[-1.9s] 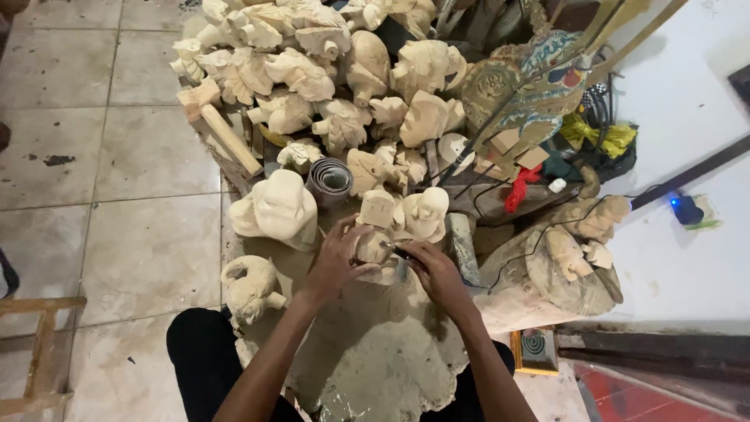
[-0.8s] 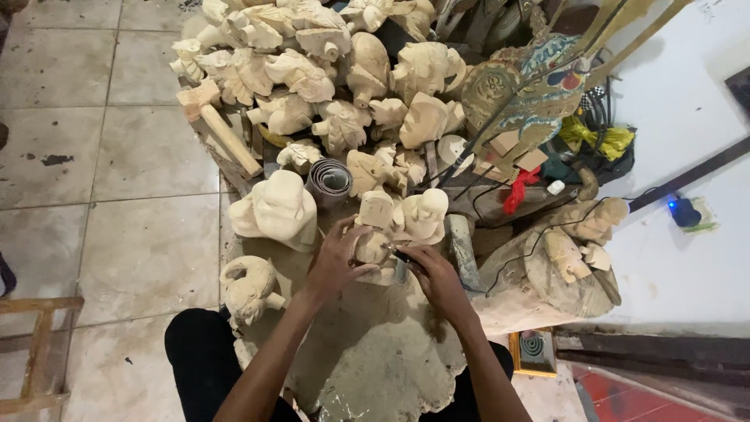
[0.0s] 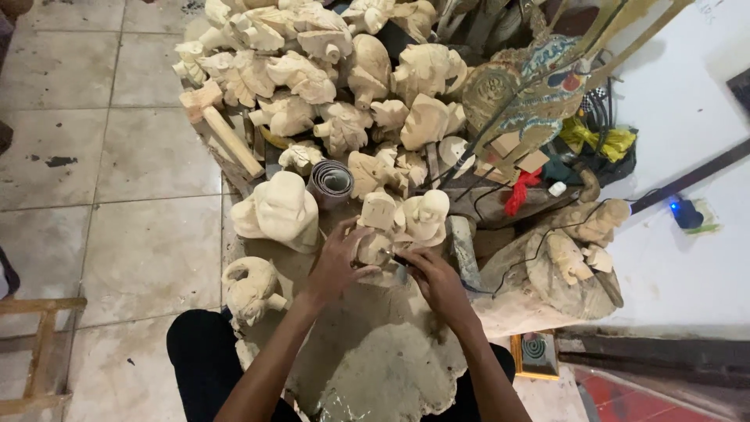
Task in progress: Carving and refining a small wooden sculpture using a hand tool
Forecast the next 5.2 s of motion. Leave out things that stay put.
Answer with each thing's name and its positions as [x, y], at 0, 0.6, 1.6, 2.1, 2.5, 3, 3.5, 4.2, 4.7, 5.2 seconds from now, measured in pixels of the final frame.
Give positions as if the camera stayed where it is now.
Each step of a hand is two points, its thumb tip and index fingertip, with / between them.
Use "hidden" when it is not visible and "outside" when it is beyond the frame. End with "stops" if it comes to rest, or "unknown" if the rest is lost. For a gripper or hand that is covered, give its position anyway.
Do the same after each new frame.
left hand: [381, 269]/[372, 230] [385, 272]/[375, 232] [381, 275]/[370, 221] [383, 273]/[370, 221] [380, 273]/[370, 219] [380, 271]/[368, 217] [382, 273]/[368, 219] [379, 270]/[365, 216] stops

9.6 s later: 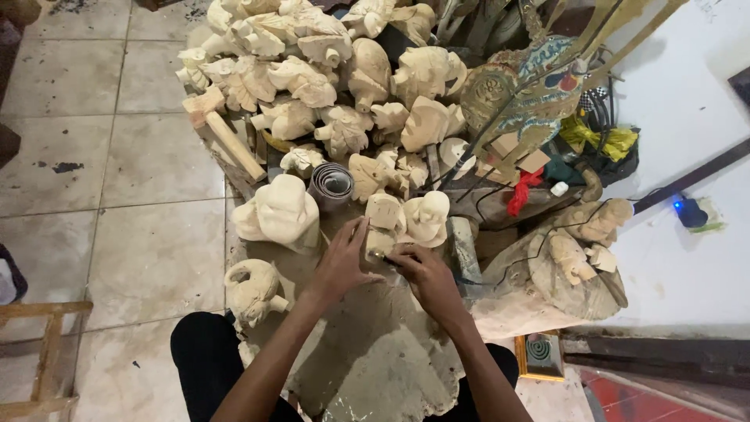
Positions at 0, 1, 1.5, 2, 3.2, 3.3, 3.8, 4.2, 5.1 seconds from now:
black corded rotary carving tool: [396, 263] [398, 257] [398, 255] [398, 252] [400, 254] [402, 250] [398, 244] [400, 257] [397, 260]
right hand: [396, 267]/[387, 256] [402, 265]/[391, 248] [403, 262]/[393, 246] [404, 262]/[393, 245] [403, 262]/[393, 246] [404, 257]/[396, 242] [399, 251]/[392, 239] [400, 263]/[392, 252] [398, 266]/[387, 254]

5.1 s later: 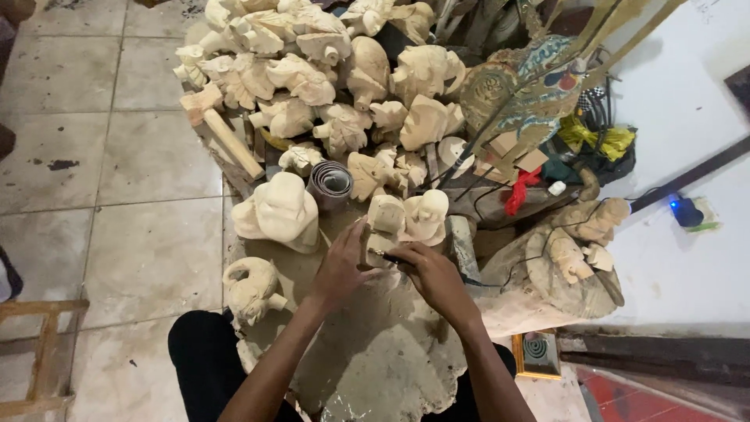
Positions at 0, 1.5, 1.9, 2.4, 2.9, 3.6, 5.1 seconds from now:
black corded rotary carving tool: [396, 259] [395, 270] [393, 268] [399, 266] [405, 267] stops
right hand: [397, 266]/[386, 253] [397, 271]/[391, 254] [396, 272]/[391, 253] [400, 270]/[394, 253] [404, 272]/[399, 252] stops

